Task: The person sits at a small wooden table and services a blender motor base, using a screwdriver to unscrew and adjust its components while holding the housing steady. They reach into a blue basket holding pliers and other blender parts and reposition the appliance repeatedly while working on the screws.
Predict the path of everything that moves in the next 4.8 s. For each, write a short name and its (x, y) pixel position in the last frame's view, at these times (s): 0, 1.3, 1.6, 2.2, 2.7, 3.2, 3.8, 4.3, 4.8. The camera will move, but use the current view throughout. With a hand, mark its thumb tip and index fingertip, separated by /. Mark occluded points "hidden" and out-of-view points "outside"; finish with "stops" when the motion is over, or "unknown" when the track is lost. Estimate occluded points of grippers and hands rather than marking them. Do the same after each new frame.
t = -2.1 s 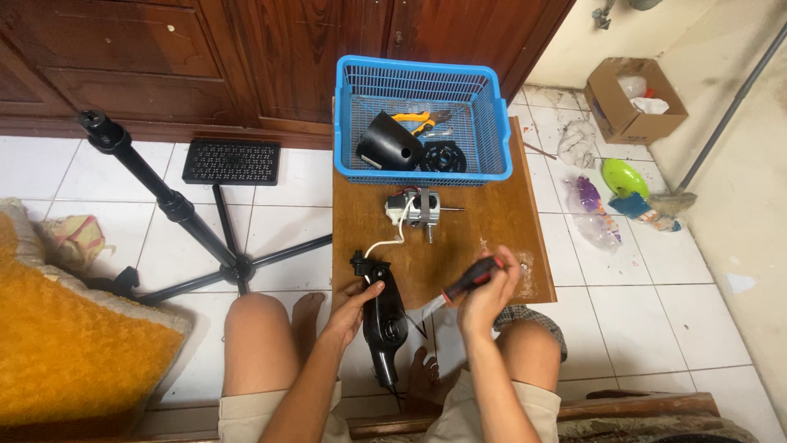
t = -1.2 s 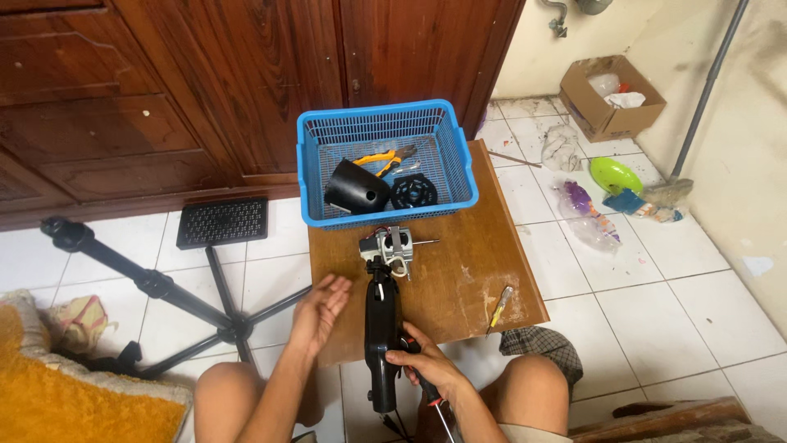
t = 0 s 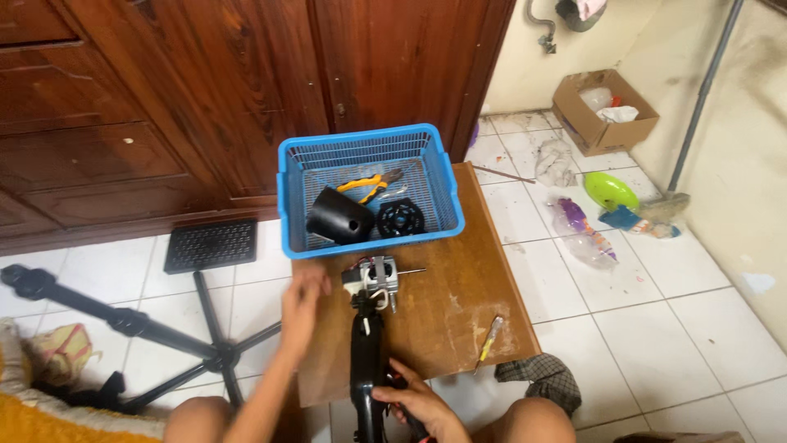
black plastic appliance housing: (368, 369) (339, 409) (313, 372) (318, 370) (318, 370) (315, 373) (321, 376) (318, 373) (317, 370)
red and black screwdriver: (419, 429) (413, 381) (402, 367) (383, 396) (381, 393) (381, 392) (388, 389) stops
left hand: (317, 280)/(325, 277) (350, 395)/(340, 357) (327, 378)/(325, 336) (334, 372)/(334, 335) (333, 371)/(333, 338) (332, 371)/(334, 342) (334, 378)/(334, 345) (333, 372)/(329, 332) (330, 369)/(330, 335)
right hand: (377, 394)/(390, 363) (464, 355)/(451, 364) (449, 365)/(434, 366) (407, 412)/(394, 404) (406, 410)/(396, 395) (405, 411)/(395, 398) (395, 414)/(395, 379) (395, 407)/(399, 387) (408, 394)/(406, 384)

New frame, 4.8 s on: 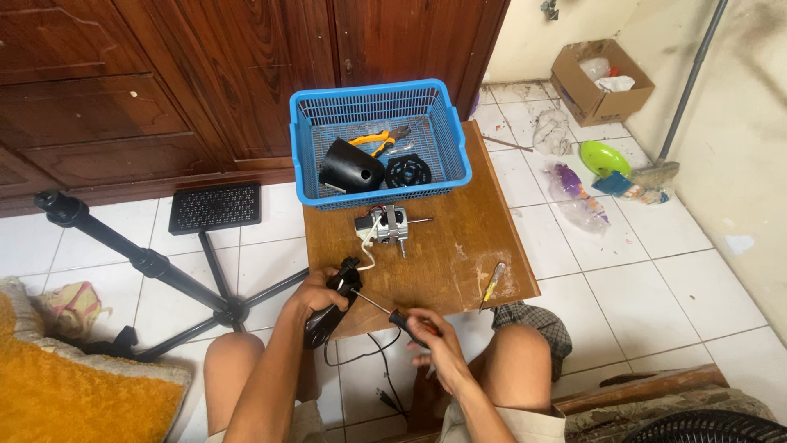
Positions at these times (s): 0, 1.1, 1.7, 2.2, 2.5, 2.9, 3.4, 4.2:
red and black screwdriver: (396, 317) (392, 317) (382, 315) (384, 305) (388, 307) (387, 310) (388, 311) (390, 291)
left hand: (343, 305)/(341, 278) (338, 302)/(338, 279) (335, 298)/(326, 271) (335, 297)/(332, 276) (337, 297)/(336, 279) (336, 298)/(333, 275) (336, 298)/(333, 273) (347, 292)/(341, 278)
right hand: (417, 325)/(415, 319) (428, 316)/(405, 327) (422, 311)/(399, 321) (391, 324)/(405, 295) (413, 312)/(405, 318) (412, 315)/(402, 317) (420, 313)/(408, 317) (393, 303)/(413, 290)

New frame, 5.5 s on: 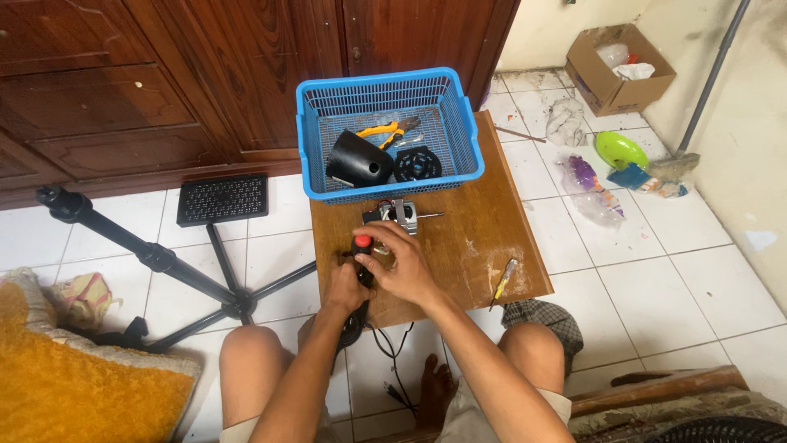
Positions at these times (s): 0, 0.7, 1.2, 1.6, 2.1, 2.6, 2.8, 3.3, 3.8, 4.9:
right hand: (358, 259)/(357, 232) (362, 260)/(363, 233) (360, 255)/(360, 232) (362, 264)/(358, 241) (352, 249)/(359, 227) (351, 254)/(349, 231) (357, 246)/(358, 219) (344, 255)/(349, 229) (356, 245)/(353, 216) (347, 249)/(336, 222)

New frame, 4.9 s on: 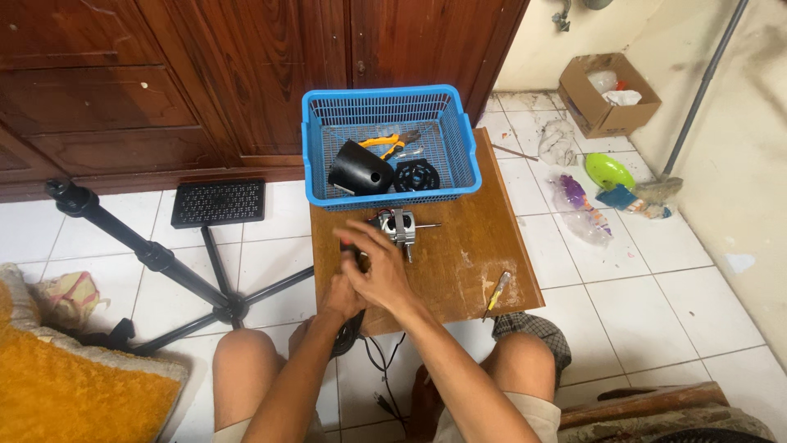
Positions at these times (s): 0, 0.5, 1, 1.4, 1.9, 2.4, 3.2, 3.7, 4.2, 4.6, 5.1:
red and black screwdriver: (352, 256) (361, 258) (358, 257) (358, 257) (363, 258) (369, 255) (356, 259) (362, 258) (357, 269) (361, 268) (370, 265)
left hand: (376, 297)/(359, 258) (374, 302)/(356, 263) (377, 300)/(359, 263) (375, 296)/(357, 257) (376, 298)/(360, 265) (355, 288)/(353, 281) (368, 291)/(362, 273) (370, 323)/(359, 257) (378, 315)/(350, 262) (373, 314)/(360, 268) (374, 311)/(357, 260)
right hand: (347, 259)/(337, 232) (351, 253)/(354, 229) (356, 262)/(350, 237) (341, 264)/(349, 238) (350, 255)/(358, 233) (356, 258)/(369, 231) (349, 266)/(355, 240) (360, 263)/(360, 236) (345, 274)/(352, 252) (352, 280)/(355, 254) (355, 266)/(365, 246)

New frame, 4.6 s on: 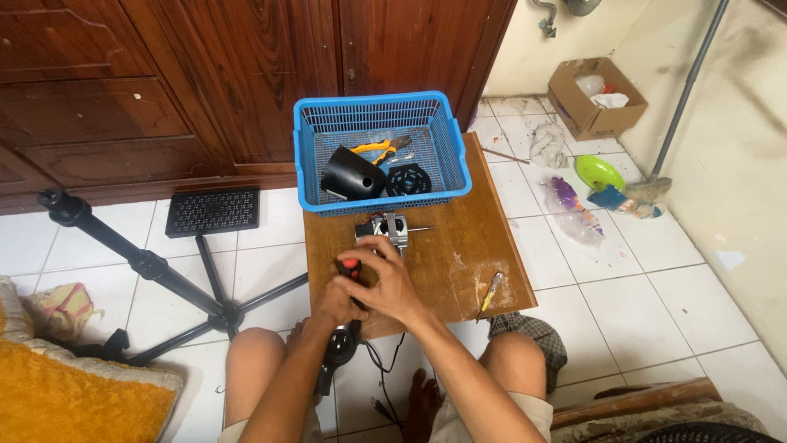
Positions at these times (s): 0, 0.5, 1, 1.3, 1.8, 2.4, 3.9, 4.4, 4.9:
right hand: (342, 283)/(345, 257) (345, 269)/(355, 249) (337, 266)/(334, 246) (334, 267)/(337, 243) (344, 275)/(331, 253) (342, 266)/(337, 238) stops

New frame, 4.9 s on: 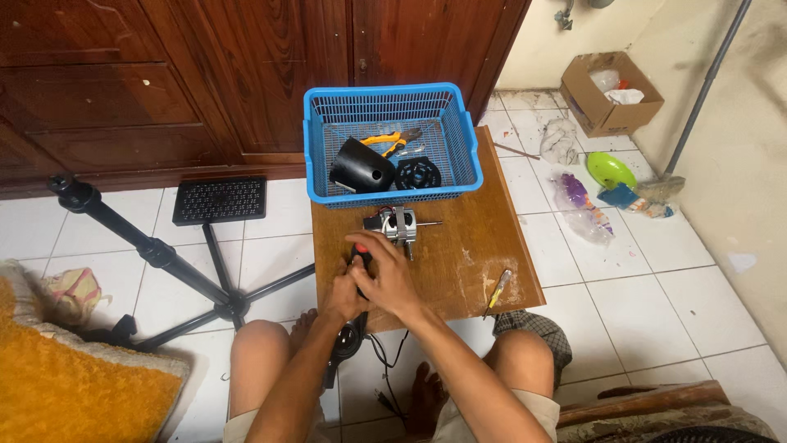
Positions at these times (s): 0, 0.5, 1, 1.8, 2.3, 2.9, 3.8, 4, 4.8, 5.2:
black plastic appliance housing: (350, 332) (351, 332) (350, 332) (350, 332) (352, 321) (355, 316) (356, 317) (356, 316) (355, 309) (351, 300)
red and black screwdriver: (360, 258) (357, 262) (360, 255) (360, 254) (356, 251) (362, 240) (369, 238) (369, 245) (370, 243) (378, 237)
left hand: (375, 302)/(360, 263) (377, 304)/(360, 263) (377, 303)/(360, 258) (374, 303)/(354, 259) (378, 293)/(355, 254) (378, 290)/(365, 261) (380, 289)/(362, 268) (380, 284)/(363, 268) (367, 279)/(369, 268) (357, 272)/(369, 264)
right hand: (351, 266)/(348, 238) (344, 263)/(347, 241) (356, 262)/(351, 233) (355, 255)/(352, 233) (344, 254)/(349, 231) (355, 243)/(358, 222) (366, 242)/(361, 216) (356, 245)/(361, 225) (358, 248)/(365, 224) (368, 242)/(375, 217)

